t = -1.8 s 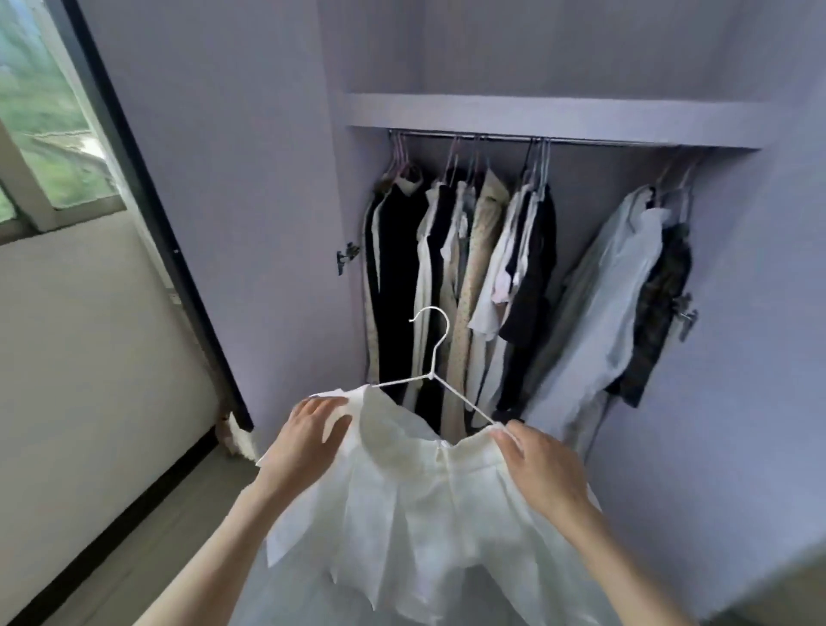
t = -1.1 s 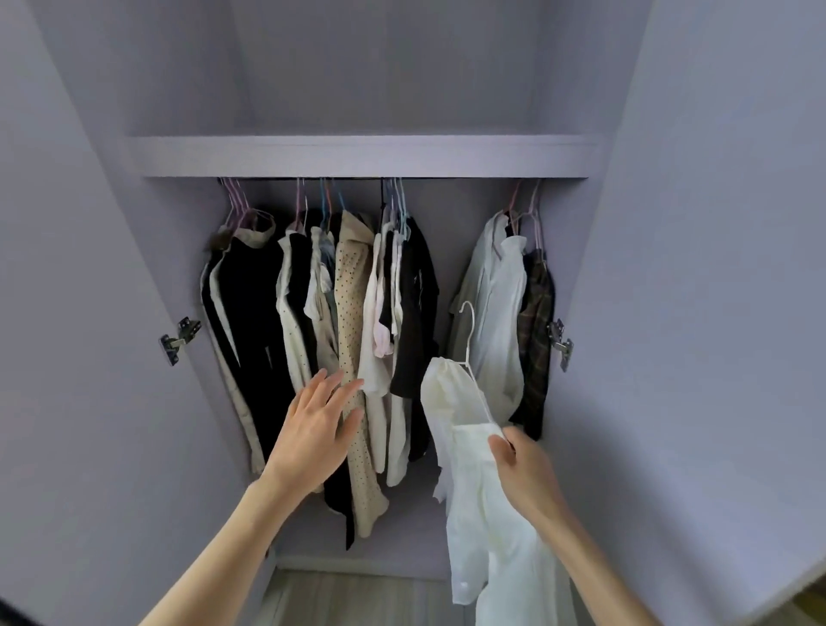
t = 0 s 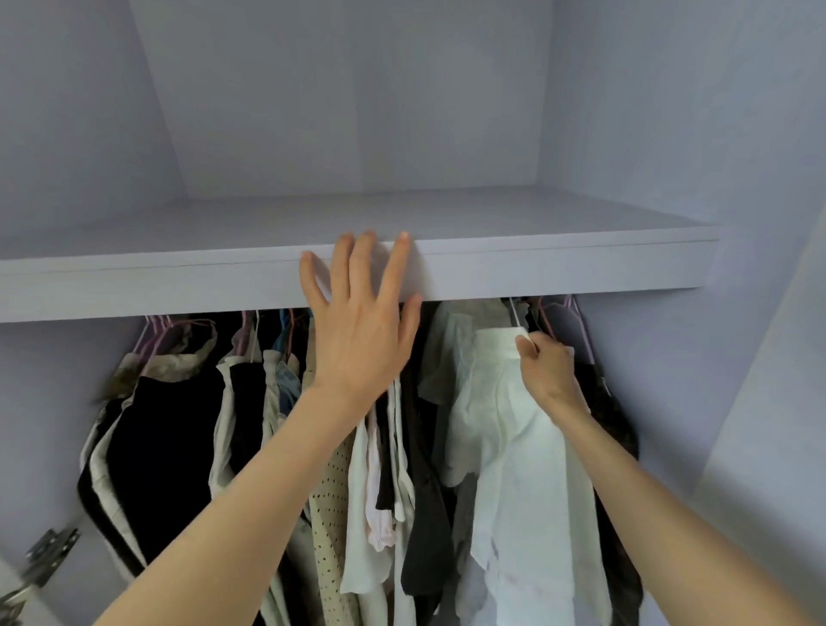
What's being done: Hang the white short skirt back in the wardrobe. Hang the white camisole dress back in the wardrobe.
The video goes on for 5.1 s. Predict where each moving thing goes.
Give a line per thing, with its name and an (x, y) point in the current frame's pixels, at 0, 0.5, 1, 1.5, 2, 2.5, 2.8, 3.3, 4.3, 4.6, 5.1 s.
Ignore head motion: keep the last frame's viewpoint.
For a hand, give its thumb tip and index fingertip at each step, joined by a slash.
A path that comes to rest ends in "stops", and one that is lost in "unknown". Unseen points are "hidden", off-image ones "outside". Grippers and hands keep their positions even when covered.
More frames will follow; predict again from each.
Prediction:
left hand: (405, 290)/(390, 236) (415, 284)/(393, 233) (378, 316)/(381, 261) outside/(190, 615) unknown
right hand: (525, 332)/(523, 359) (565, 352)/(573, 366) (522, 401)/(542, 379) outside/(324, 570) unknown

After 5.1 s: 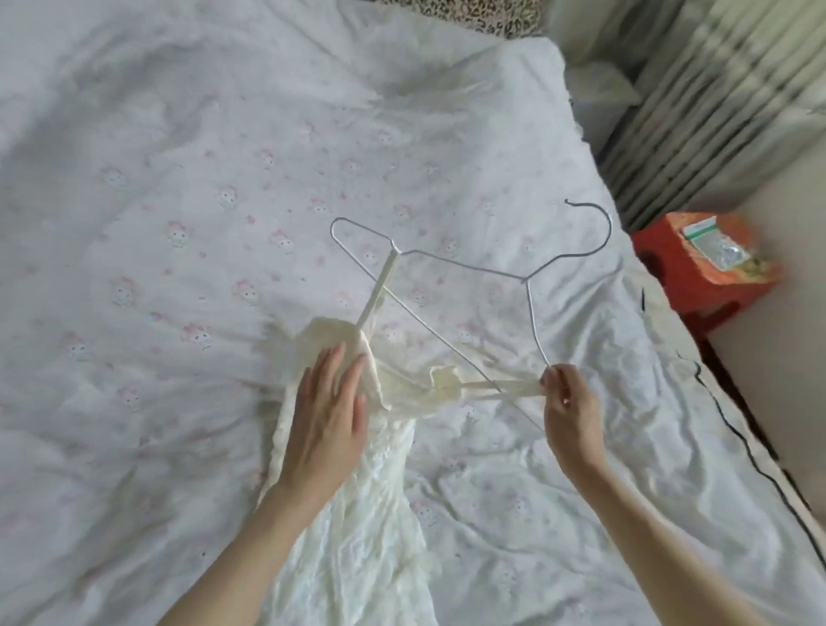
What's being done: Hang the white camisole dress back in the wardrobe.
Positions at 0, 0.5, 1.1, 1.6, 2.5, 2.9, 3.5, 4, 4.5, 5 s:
white lace camisole dress on hanger: (361, 497) outside hidden hidden hidden hidden hidden hidden hidden hidden
left hand: (355, 393)/(361, 356) outside unknown
right hand: (550, 369)/(543, 387) outside unknown

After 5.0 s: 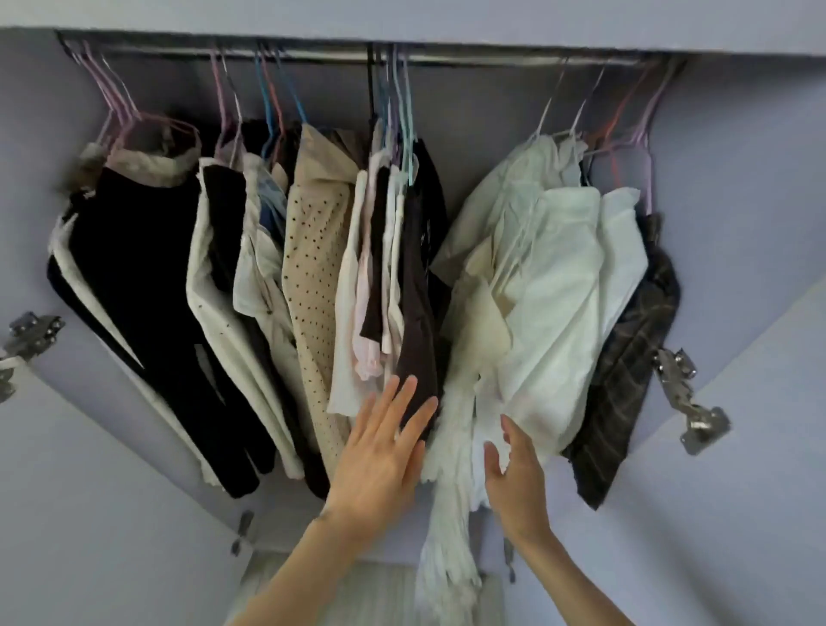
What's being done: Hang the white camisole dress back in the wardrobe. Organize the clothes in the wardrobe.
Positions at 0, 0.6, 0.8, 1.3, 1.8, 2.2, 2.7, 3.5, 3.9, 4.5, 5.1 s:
white lace camisole dress on hanger: (467, 368) (467, 368) (467, 368) (472, 461) (460, 450) (449, 473) (442, 481) (262, 611) stops
left hand: (420, 437)/(434, 398) (384, 606)/(388, 587) (390, 596)/(392, 574) (401, 563)/(403, 548) (419, 536)/(413, 525) (411, 561)/(411, 548) (411, 533)/(414, 514) (332, 598)/(333, 579) outside/(217, 625) unknown
right hand: (487, 443)/(500, 413) (457, 590)/(469, 573) (453, 568)/(465, 558) (436, 561)/(436, 557) (441, 499)/(442, 499) (424, 553)/(424, 537) (422, 528)/(426, 511) (372, 571)/(386, 541) outside/(318, 570) outside outside

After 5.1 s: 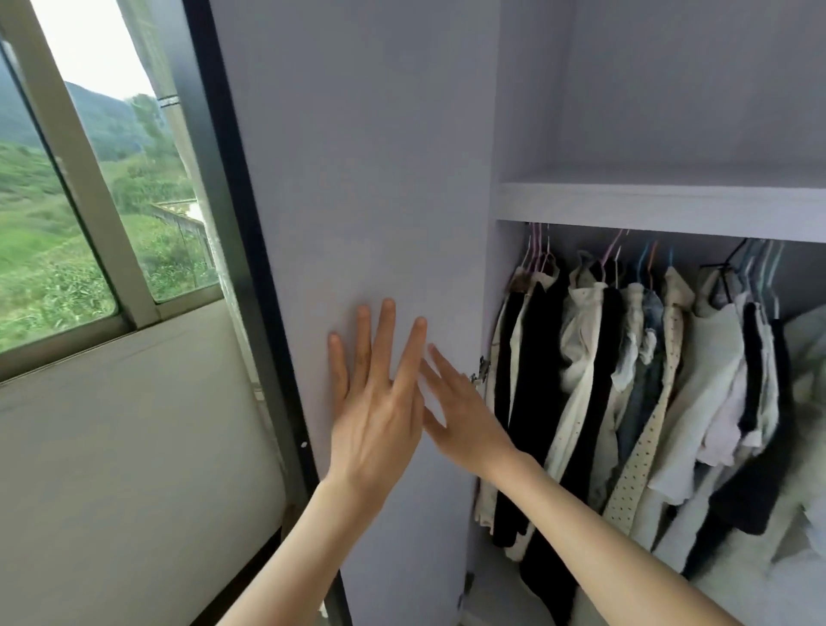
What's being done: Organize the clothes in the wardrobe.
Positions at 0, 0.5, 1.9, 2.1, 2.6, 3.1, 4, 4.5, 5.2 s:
white lace camisole dress on hanger: (761, 574) (761, 574) (761, 574) (761, 574) (761, 574) (761, 574) (761, 574) (761, 574) outside
bunch of hanging clothes with polka-dot garment: (619, 407) (619, 407) (619, 407) (619, 407) (609, 386) (622, 382) (651, 357) stops
left hand: (400, 376)/(411, 312) (514, 340)/(517, 306) (520, 333)/(514, 315) (555, 329)/(550, 305) (622, 281)/(605, 263) (645, 253)/(646, 257) (750, 296)/(733, 276) (783, 322)/(780, 298) outside/(799, 292)
right hand: (412, 402)/(415, 348) (547, 297)/(560, 287) (546, 278)/(557, 265) (608, 290)/(612, 278) (676, 274)/(683, 268) (650, 267)/(640, 266) (776, 324)/(773, 312) (810, 336)/(798, 315) outside

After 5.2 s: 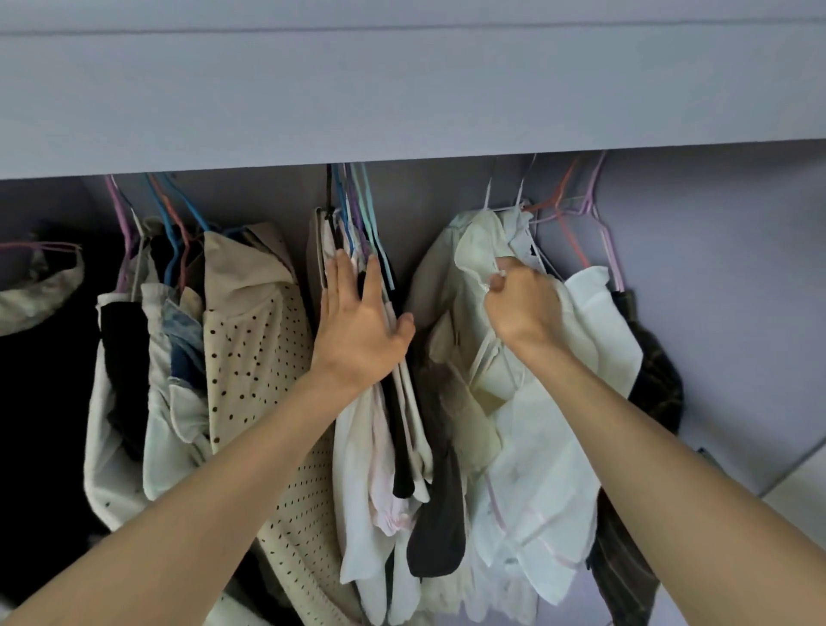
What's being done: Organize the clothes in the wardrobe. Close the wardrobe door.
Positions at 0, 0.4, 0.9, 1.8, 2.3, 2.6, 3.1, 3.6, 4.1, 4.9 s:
white pleated short skirt on hanger: (542, 419) (551, 409) (552, 406) (536, 399) stops
bunch of white, pink and black hanging tops: (385, 426) (377, 424) (381, 427) (367, 466) stops
left hand: (408, 307)/(366, 246) (401, 313)/(373, 252) (404, 312)/(373, 251) outside/(3, 487) unknown
right hand: (504, 278)/(500, 265) (554, 276)/(549, 245) (548, 283)/(536, 229) (328, 561)/(362, 461) unknown

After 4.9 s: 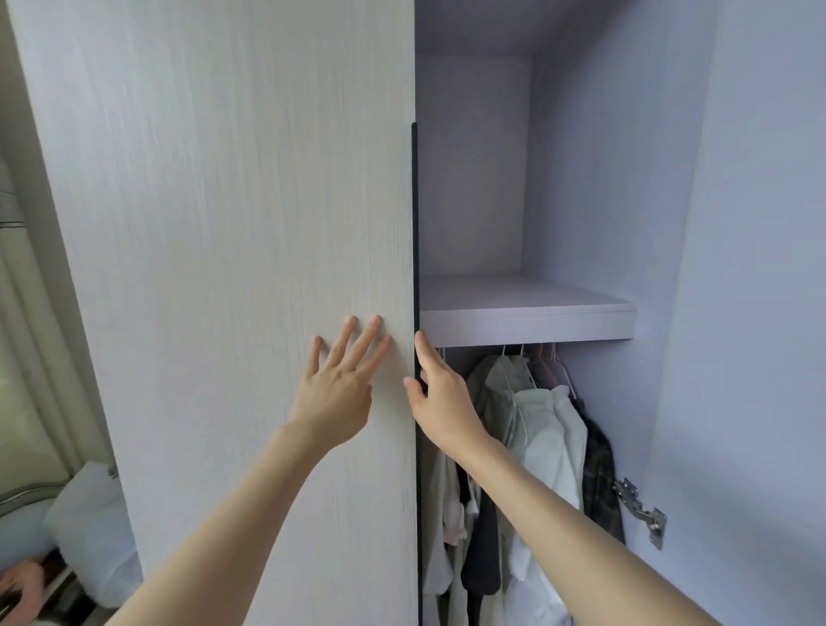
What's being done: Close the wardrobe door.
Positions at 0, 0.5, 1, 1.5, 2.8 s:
pale wardrobe door with black handle: (245, 310) (462, 511) stops
pale wardrobe door with black handle: (755, 323) (755, 323) (755, 323) (755, 382) (558, 309)
left hand: (365, 378)/(383, 323) (388, 437)/(406, 392) outside outside (452, 455)/(400, 380)
right hand: (403, 375)/(417, 326) (483, 450)/(490, 395) outside outside (481, 413)/(483, 362)

